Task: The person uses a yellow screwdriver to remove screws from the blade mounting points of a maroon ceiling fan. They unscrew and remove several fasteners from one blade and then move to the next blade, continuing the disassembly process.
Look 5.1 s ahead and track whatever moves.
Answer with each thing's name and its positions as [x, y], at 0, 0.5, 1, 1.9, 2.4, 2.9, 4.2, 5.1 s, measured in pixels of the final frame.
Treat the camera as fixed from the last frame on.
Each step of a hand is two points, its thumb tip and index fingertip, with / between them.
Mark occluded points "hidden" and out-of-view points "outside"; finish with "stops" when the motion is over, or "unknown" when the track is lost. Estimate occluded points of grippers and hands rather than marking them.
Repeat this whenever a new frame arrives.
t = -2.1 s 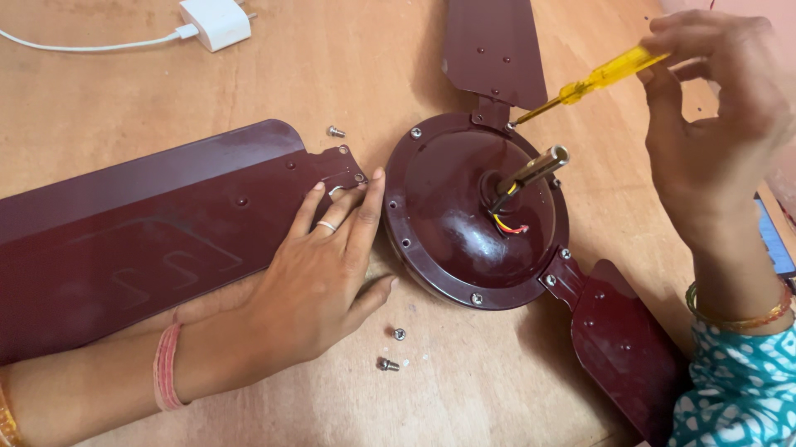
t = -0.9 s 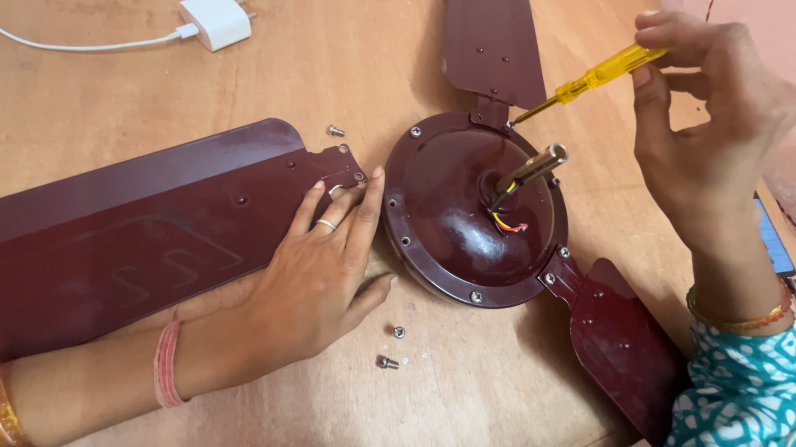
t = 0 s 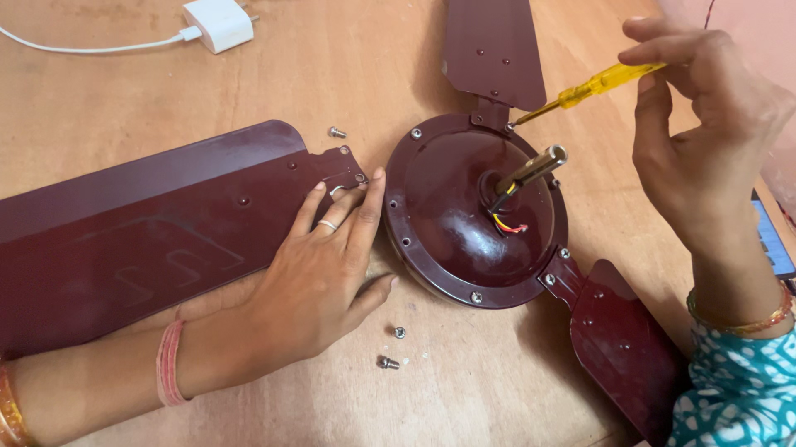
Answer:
right hand: [656, 75]/[645, 62] [638, 83]/[664, 53] [648, 78]/[655, 49] [638, 83]/[661, 69] [652, 85]/[669, 61] [649, 80]/[684, 55] [640, 80]/[671, 59] [646, 84]/[680, 54]

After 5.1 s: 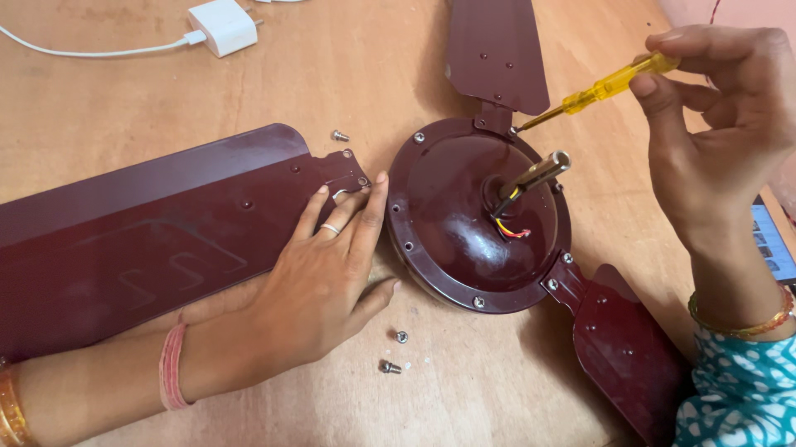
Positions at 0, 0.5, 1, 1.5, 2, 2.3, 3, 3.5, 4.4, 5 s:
right hand: [650, 90]/[683, 62] [645, 83]/[672, 60] [652, 76]/[660, 55] [636, 79]/[666, 60] [642, 76]/[666, 46] [629, 87]/[676, 74] [641, 88]/[679, 65] [637, 89]/[670, 68] [635, 82]/[666, 58] [630, 78]/[665, 69]

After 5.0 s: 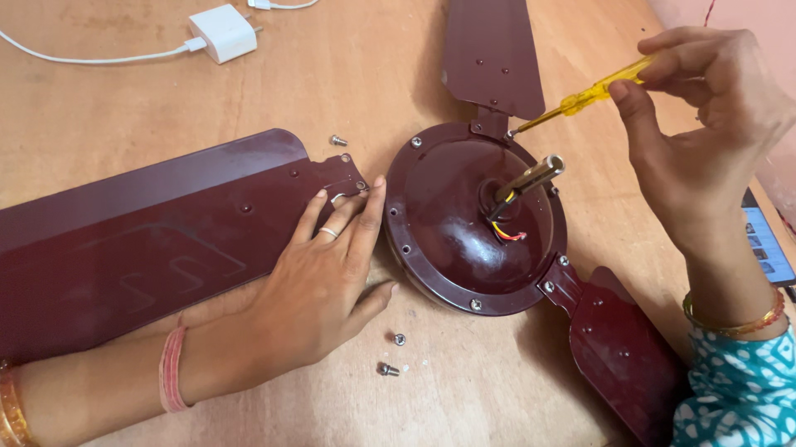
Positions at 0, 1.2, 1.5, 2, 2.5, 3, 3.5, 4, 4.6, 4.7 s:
right hand: [622, 81]/[655, 71] [661, 73]/[648, 61] [646, 86]/[636, 68] [652, 98]/[637, 95] [652, 97]/[641, 119] [610, 95]/[611, 54] [605, 92]/[639, 55] [620, 88]/[644, 40] [599, 83]/[633, 56] [603, 84]/[633, 63]

